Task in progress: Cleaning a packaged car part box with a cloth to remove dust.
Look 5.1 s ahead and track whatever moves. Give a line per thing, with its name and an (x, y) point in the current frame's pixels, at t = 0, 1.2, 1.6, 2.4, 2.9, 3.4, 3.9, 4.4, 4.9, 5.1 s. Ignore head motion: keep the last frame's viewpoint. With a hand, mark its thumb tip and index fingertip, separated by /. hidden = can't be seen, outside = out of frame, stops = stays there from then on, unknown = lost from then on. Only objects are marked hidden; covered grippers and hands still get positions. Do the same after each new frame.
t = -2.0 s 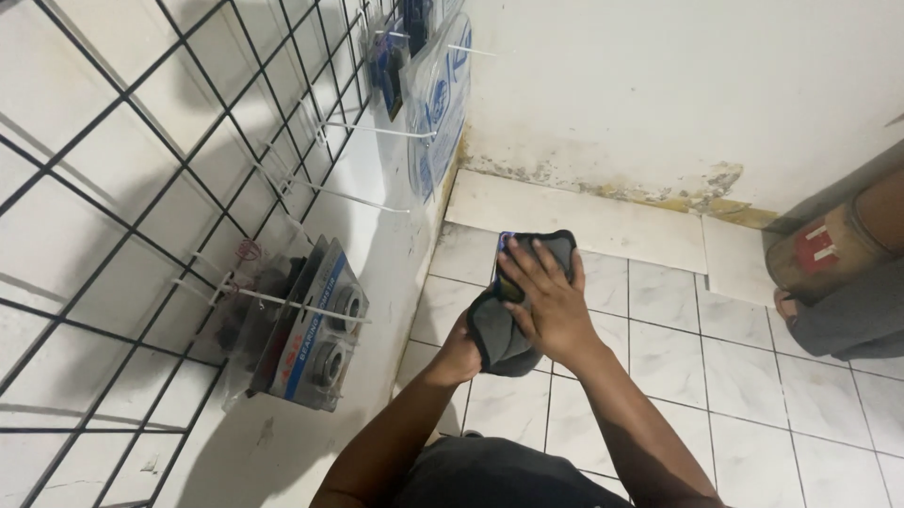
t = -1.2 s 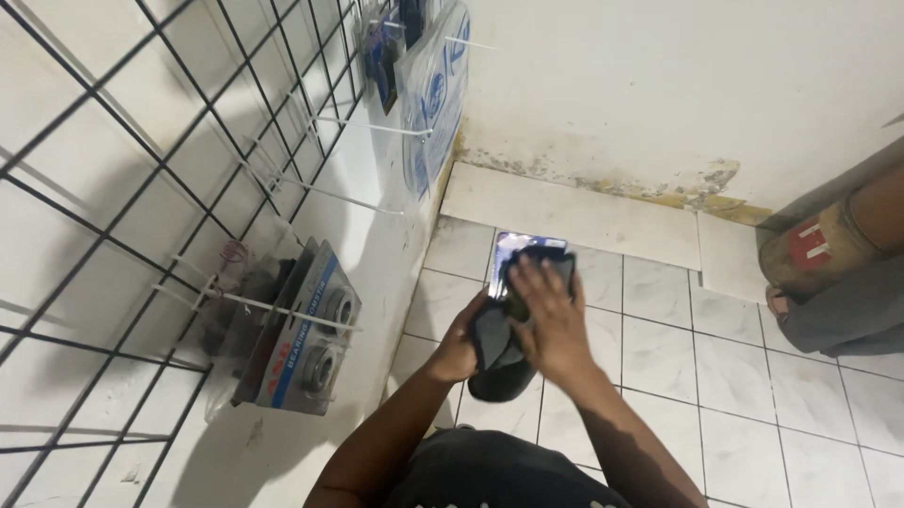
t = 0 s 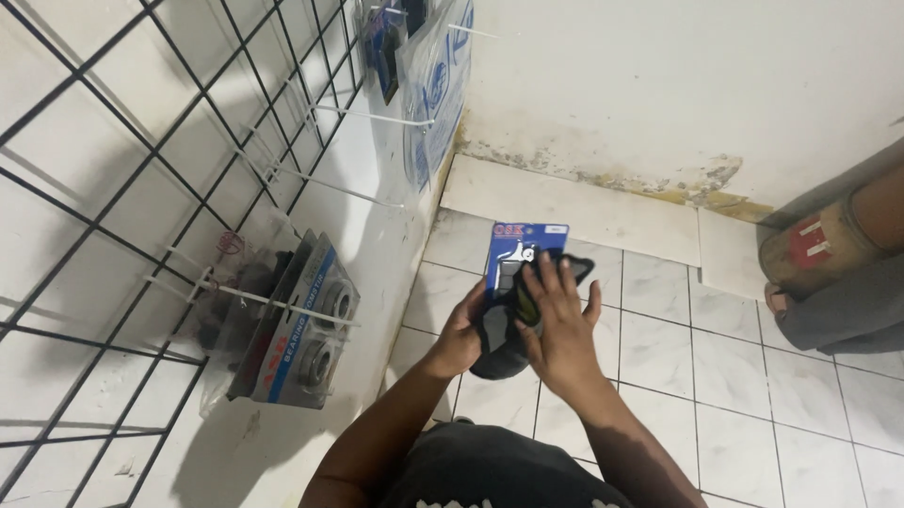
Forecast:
dark gray cleaning cloth: (520, 313) (519, 334) (515, 324) (530, 303) (529, 304) (530, 315) (526, 328) (515, 339) (520, 348) (521, 353)
left hand: (507, 313)/(501, 266) (503, 319)/(496, 265) (497, 304)/(500, 258) (511, 321)/(507, 269) (514, 332)/(520, 294) (513, 349)/(526, 326) (505, 356)/(522, 346) (496, 342)/(494, 327) (485, 341)/(502, 325) (488, 348)/(508, 321)
right hand: (517, 324)/(525, 270) (512, 342)/(529, 284) (500, 353)/(519, 298) (509, 314)/(524, 259) (499, 302)/(505, 250) (515, 316)/(509, 268) (523, 299)/(509, 258) (537, 302)/(536, 300) (542, 332)/(533, 322) (529, 328)/(531, 320)

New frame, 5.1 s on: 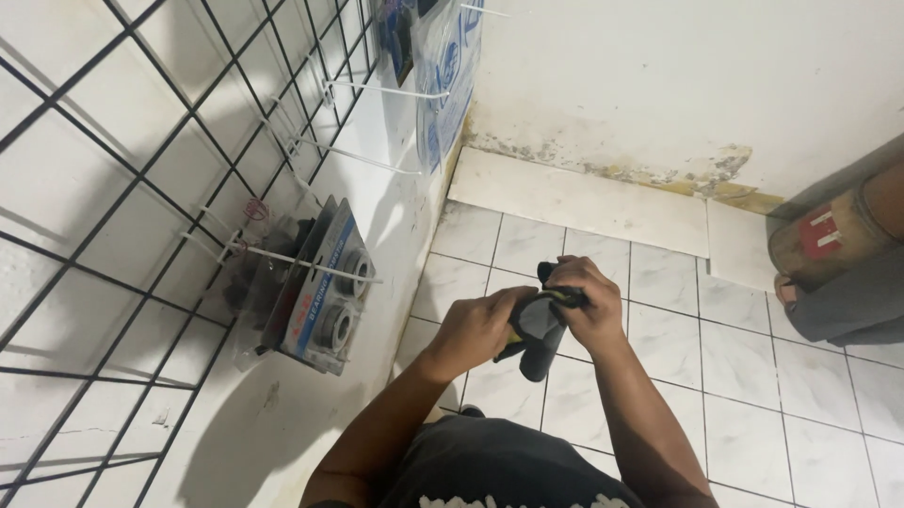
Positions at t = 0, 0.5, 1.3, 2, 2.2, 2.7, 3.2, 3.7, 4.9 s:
blue brake pad package: hidden hidden hidden hidden hidden hidden (514, 259) (552, 258) (557, 220)
dark gray cleaning cloth: (540, 316) (543, 315) (548, 316) (536, 316) (541, 304) (534, 299) (531, 292) (550, 299) (562, 268)
left hand: (507, 313)/(527, 286) (507, 317)/(524, 293) (508, 322)/(527, 298) (511, 323)/(527, 289) (505, 320)/(523, 288) (499, 311)/(511, 301) (495, 292)/(512, 262) (525, 281)/(535, 249) (541, 241)/(539, 206)
right hand: (547, 292)/(549, 286) (565, 278)/(556, 273) (563, 279)/(556, 269) (541, 297)/(546, 269) (558, 271)/(554, 254) (541, 263)/(549, 250) (538, 268)/(553, 240) (565, 261)/(587, 234) (584, 248)/(584, 240)

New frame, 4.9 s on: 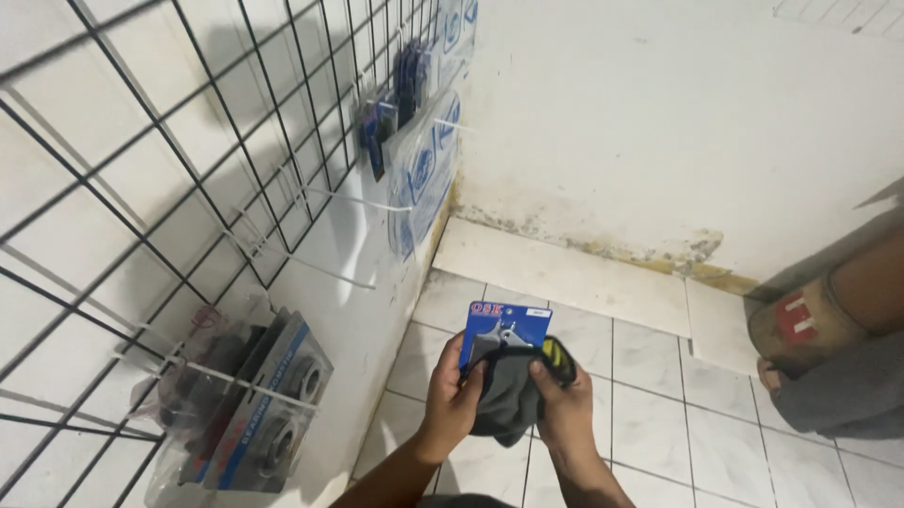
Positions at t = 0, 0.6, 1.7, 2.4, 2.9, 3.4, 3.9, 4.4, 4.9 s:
blue brake pad package: (506, 341) (499, 348) (488, 339) (473, 371) (474, 380) (452, 346) (462, 345) (473, 371) (462, 358)
dark gray cleaning cloth: (513, 388) (506, 404) (522, 375) (499, 355) (498, 377) (488, 385) (482, 400) (495, 404) (479, 440)
left hand: (484, 367)/(484, 330) (481, 373)/(482, 339) (472, 314)/(509, 330) (450, 353)/(475, 352) (455, 350)/(479, 372) (422, 333)/(481, 327) (425, 328)/(480, 332) (481, 391)/(477, 382) (454, 380)/(472, 367)
right hand: (535, 368)/(535, 360) (532, 374)/(533, 362) (530, 360)/(553, 335) (485, 400)/(464, 361) (479, 388)/(462, 349) (472, 425)/(461, 386) (458, 441)/(451, 398) (502, 382)/(508, 330) (497, 382)/(486, 372)

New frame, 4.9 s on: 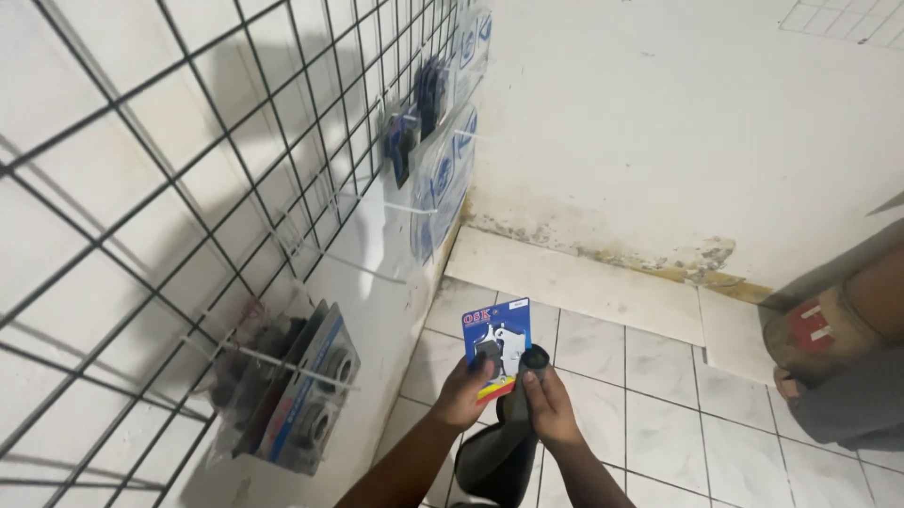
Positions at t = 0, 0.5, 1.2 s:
blue brake pad package: (499, 347) (499, 314) (493, 305)
dark gray cleaning cloth: (506, 430) (508, 389) (522, 374)
left hand: (490, 367)/(507, 358) (489, 372)/(465, 326) (476, 380)/(451, 336)
right hand: (529, 376)/(517, 366) (527, 335)/(508, 325) (518, 314)/(501, 317)

